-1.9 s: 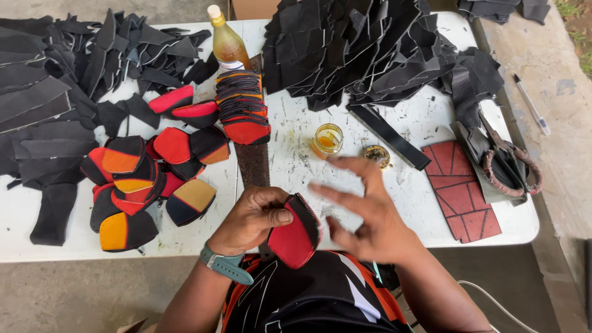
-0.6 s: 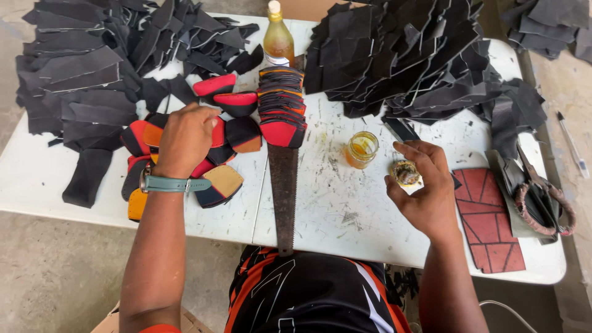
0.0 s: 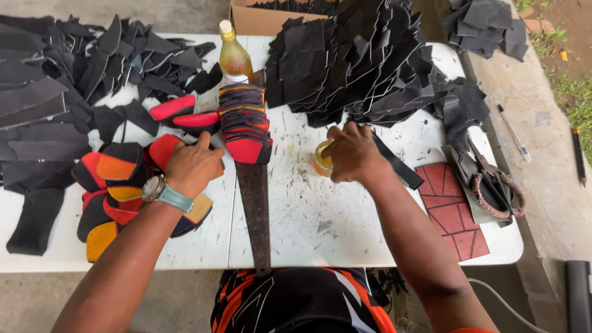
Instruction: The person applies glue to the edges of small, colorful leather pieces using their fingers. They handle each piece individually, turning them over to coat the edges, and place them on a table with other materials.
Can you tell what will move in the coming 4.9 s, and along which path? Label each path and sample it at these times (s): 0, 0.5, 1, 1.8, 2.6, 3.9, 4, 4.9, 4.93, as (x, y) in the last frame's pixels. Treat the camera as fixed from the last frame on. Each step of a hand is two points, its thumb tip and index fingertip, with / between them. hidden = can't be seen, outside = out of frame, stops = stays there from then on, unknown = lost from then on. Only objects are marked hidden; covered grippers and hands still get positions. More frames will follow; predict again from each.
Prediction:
tan-orange and black leather pouch: (203, 160) (197, 166) (190, 172) (318, 202) (306, 232) (299, 233) (299, 235) (296, 229) (294, 223)
left hand: (212, 161)/(219, 156) (190, 169)/(195, 157) (181, 163)/(178, 150) (319, 198)/(324, 194) (310, 239)/(312, 227) (302, 235)/(303, 222) (302, 232)/(302, 217) (297, 222)/(298, 212) (295, 219)/(297, 210)
right hand: (341, 180)/(318, 161) (346, 188)/(333, 162) (366, 174)/(379, 133) (334, 208)/(355, 163) (344, 238)/(324, 200) (335, 246)/(316, 211) (338, 250)/(318, 216) (335, 248)/(311, 213) (337, 252)/(313, 218)

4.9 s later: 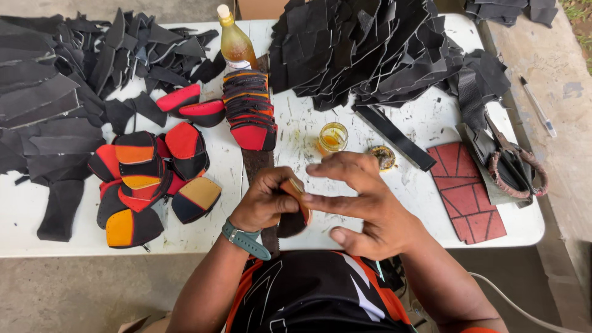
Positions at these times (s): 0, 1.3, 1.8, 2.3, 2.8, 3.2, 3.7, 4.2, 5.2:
tan-orange and black leather pouch: (294, 209) (281, 177) (285, 174) (303, 178) (294, 171) (284, 171) (277, 167) (279, 166) (268, 159)
left hand: (296, 205)/(298, 195) (281, 179)/(283, 160) (287, 174)/(290, 155) (303, 178)/(309, 158) (295, 170)/(300, 151) (281, 178)/(284, 151) (278, 172)/(279, 151) (278, 170)/(282, 153) (267, 162)/(267, 147)
right hand: (334, 236)/(308, 203) (342, 166)/(326, 146) (355, 176)/(342, 154) (348, 218)/(332, 173) (326, 220)/(312, 194) (343, 155)/(334, 140) (330, 223)/(309, 185) (327, 214)/(309, 164) (338, 157)/(331, 139)

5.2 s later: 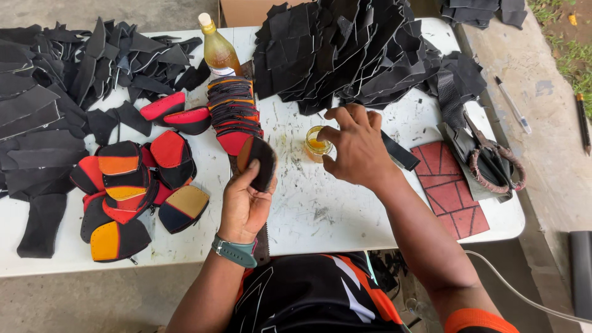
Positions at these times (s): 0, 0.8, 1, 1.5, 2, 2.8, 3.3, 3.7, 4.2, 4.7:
tan-orange and black leather pouch: (257, 164) (261, 166) (261, 165) (263, 170) (266, 169) (267, 173) (276, 195) (263, 197) (270, 218) (305, 244)
left hand: (256, 167)/(256, 151) (260, 170)/(259, 160) (262, 166)/(258, 156) (264, 168)/(262, 152) (264, 170)/(262, 154) (268, 174)/(266, 159) (275, 193)/(280, 168) (266, 201)/(261, 191) (265, 228)/(263, 223) (292, 254)/(299, 254)
right hand: (327, 160)/(319, 142) (300, 194)/(285, 152) (298, 208)/(276, 182) (300, 194)/(281, 163) (304, 189)/(286, 157) (311, 197)/(290, 176) (314, 212)/(294, 188) (334, 164)/(319, 140) (340, 164)/(319, 143) (355, 229)/(313, 201)

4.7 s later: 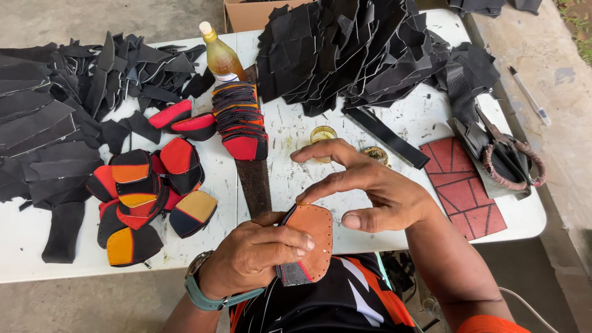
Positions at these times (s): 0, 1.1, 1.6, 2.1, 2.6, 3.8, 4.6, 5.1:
tan-orange and black leather pouch: (304, 243) (281, 226) (271, 212) (259, 197) (262, 193) (253, 182) (244, 167) (244, 168)
left hand: (292, 254)/(298, 253) (277, 237)/(276, 235) (269, 218)/(272, 216) (260, 213)/(263, 208) (266, 211)/(271, 206) (260, 192)/(264, 189) (259, 176)/(256, 172) (251, 176)/(256, 172)
right hand: (350, 228)/(309, 201) (340, 223)/(312, 189) (337, 239)/(305, 191) (332, 161)/(324, 142) (328, 158)/(322, 142) (317, 227)/(289, 177) (313, 220)/(277, 199) (307, 215)/(291, 193)

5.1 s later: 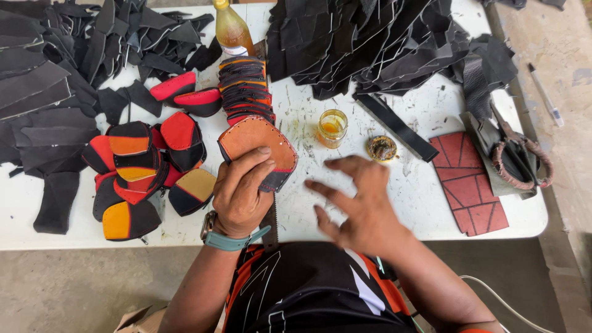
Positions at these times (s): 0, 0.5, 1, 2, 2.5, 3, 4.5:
tan-orange and black leather pouch: (258, 153) (280, 172) (297, 200) (302, 199) (294, 194) (275, 172) (278, 167)
left hand: (264, 162)/(271, 158) (276, 182)/(273, 172) (288, 199)/(293, 178) (295, 200)/(300, 179) (288, 193)/(290, 172) (268, 177)/(263, 162) (273, 172)/(260, 159)
right hand: (318, 207)/(306, 184) (368, 149)/(341, 134) (354, 182)/(334, 155) (342, 200)/(318, 168) (336, 194)/(312, 164) (351, 157)/(345, 139) (328, 204)/(307, 157)

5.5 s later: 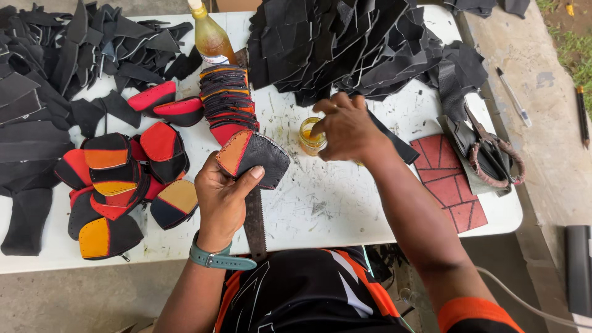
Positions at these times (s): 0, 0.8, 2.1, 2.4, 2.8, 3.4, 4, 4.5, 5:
tan-orange and black leather pouch: (253, 158) (269, 165) (256, 155) (255, 156) (255, 154) (261, 158) (257, 157) (272, 170) (228, 159)
left hand: (259, 169)/(247, 150) (275, 175)/(265, 154) (264, 167)/(247, 153) (262, 167)/(246, 153) (262, 165)/(247, 151) (264, 168)/(261, 148) (263, 164)/(254, 145) (268, 174)/(271, 151) (224, 173)/(224, 146)
right hand: (325, 159)/(311, 137) (333, 191)/(308, 164) (320, 214)/(295, 188) (321, 209)/(295, 188) (317, 213)/(294, 191) (315, 216)/(291, 200) (319, 219)/(302, 192) (323, 211)/(306, 173) (355, 181)/(355, 136)

